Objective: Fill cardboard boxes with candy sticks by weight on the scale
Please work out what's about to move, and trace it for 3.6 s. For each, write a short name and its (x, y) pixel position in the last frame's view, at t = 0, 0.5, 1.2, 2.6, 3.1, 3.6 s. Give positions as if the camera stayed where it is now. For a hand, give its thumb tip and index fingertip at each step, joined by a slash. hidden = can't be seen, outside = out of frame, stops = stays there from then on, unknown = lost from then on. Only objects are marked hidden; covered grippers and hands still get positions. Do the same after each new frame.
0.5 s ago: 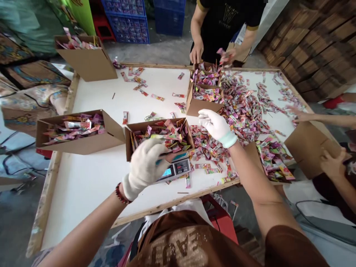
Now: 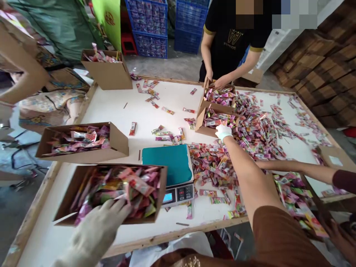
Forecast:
cardboard box of candy sticks: (114, 194) (64, 175) (57, 173) stops
cardboard box of candy sticks: (216, 122) (209, 143) (167, 188) (174, 179) stops
left hand: (108, 216)/(128, 209) (72, 188)/(79, 183) (113, 203)/(111, 182) (102, 209)/(108, 189) (113, 213)/(122, 190) (152, 211)/(161, 184)
right hand: (217, 132)/(217, 131) (212, 157)/(215, 161) (186, 184)/(185, 161) (249, 191)/(251, 191) unknown

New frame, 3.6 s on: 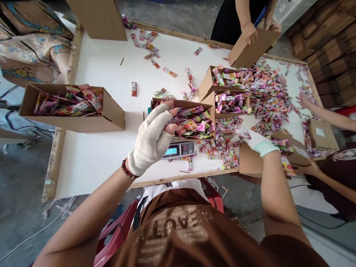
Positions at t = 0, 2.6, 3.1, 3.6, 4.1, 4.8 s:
handful of candy sticks: hidden hidden hidden hidden (190, 108) (280, 123)
left hand: (174, 127)/(179, 111) (122, 162)/(117, 154) (135, 181)/(132, 174) (148, 116)/(143, 115) (152, 87)/(152, 87) unknown
right hand: (245, 138)/(244, 135) (220, 136)/(229, 123) (207, 143)/(209, 138) unknown

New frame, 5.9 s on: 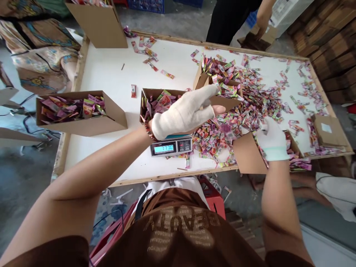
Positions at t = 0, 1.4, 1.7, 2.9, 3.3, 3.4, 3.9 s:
cardboard box of candy sticks: (164, 111) (85, 143) (85, 130) (81, 119) stops
cardboard box of candy sticks: (259, 152) (168, 109) (166, 109) stops
handful of candy sticks: hidden hidden hidden (203, 87) (237, 121) hidden hidden
right hand: (258, 131)/(263, 120) (173, 124)/(173, 121) (171, 127)/(172, 122) (198, 94)/(199, 87) (230, 113)/(234, 100) (217, 112)/(220, 97) (171, 103)/(168, 98)

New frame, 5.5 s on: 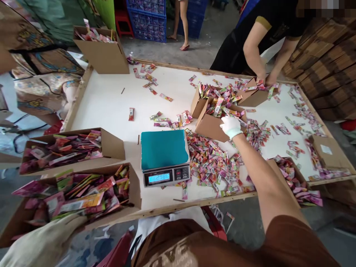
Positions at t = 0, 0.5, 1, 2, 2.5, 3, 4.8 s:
cardboard box of candy sticks: (219, 122) (167, 148) (168, 147) (168, 147) (168, 147) (168, 147) (74, 161)
cardboard box of candy sticks: hidden (71, 155) (59, 167) (59, 167) (70, 158) (79, 128) (79, 128)
cardboard box of candy sticks: (292, 182) (292, 182) (292, 182) (292, 182) (292, 182) (292, 182) (205, 135)
handful of candy sticks: hidden hidden hidden (178, 140) (233, 161) (218, 153) hidden
right hand: (221, 125)/(221, 125) (172, 160)/(170, 160) (182, 161)/(186, 141) (177, 144)/(179, 142) (226, 158)/(230, 157) (210, 155)/(218, 157) (209, 157)/(210, 157)

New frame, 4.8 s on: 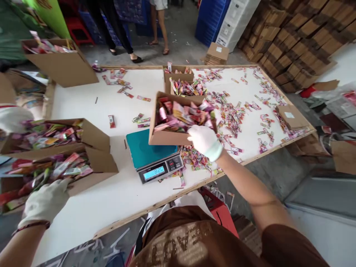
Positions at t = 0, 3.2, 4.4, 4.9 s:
cardboard box of candy sticks: (182, 121) (147, 135) (90, 202) (55, 203)
cardboard box of candy sticks: (186, 90) (186, 90) (187, 108) (152, 140)
left hand: (74, 186)/(75, 185) (122, 175)/(122, 174) (108, 221)/(127, 211) (65, 213)/(79, 206)

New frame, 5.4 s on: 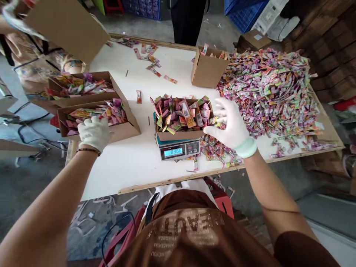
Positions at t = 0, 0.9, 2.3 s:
left hand: (117, 123)/(106, 123) (150, 149)/(145, 140) (145, 131)/(144, 128)

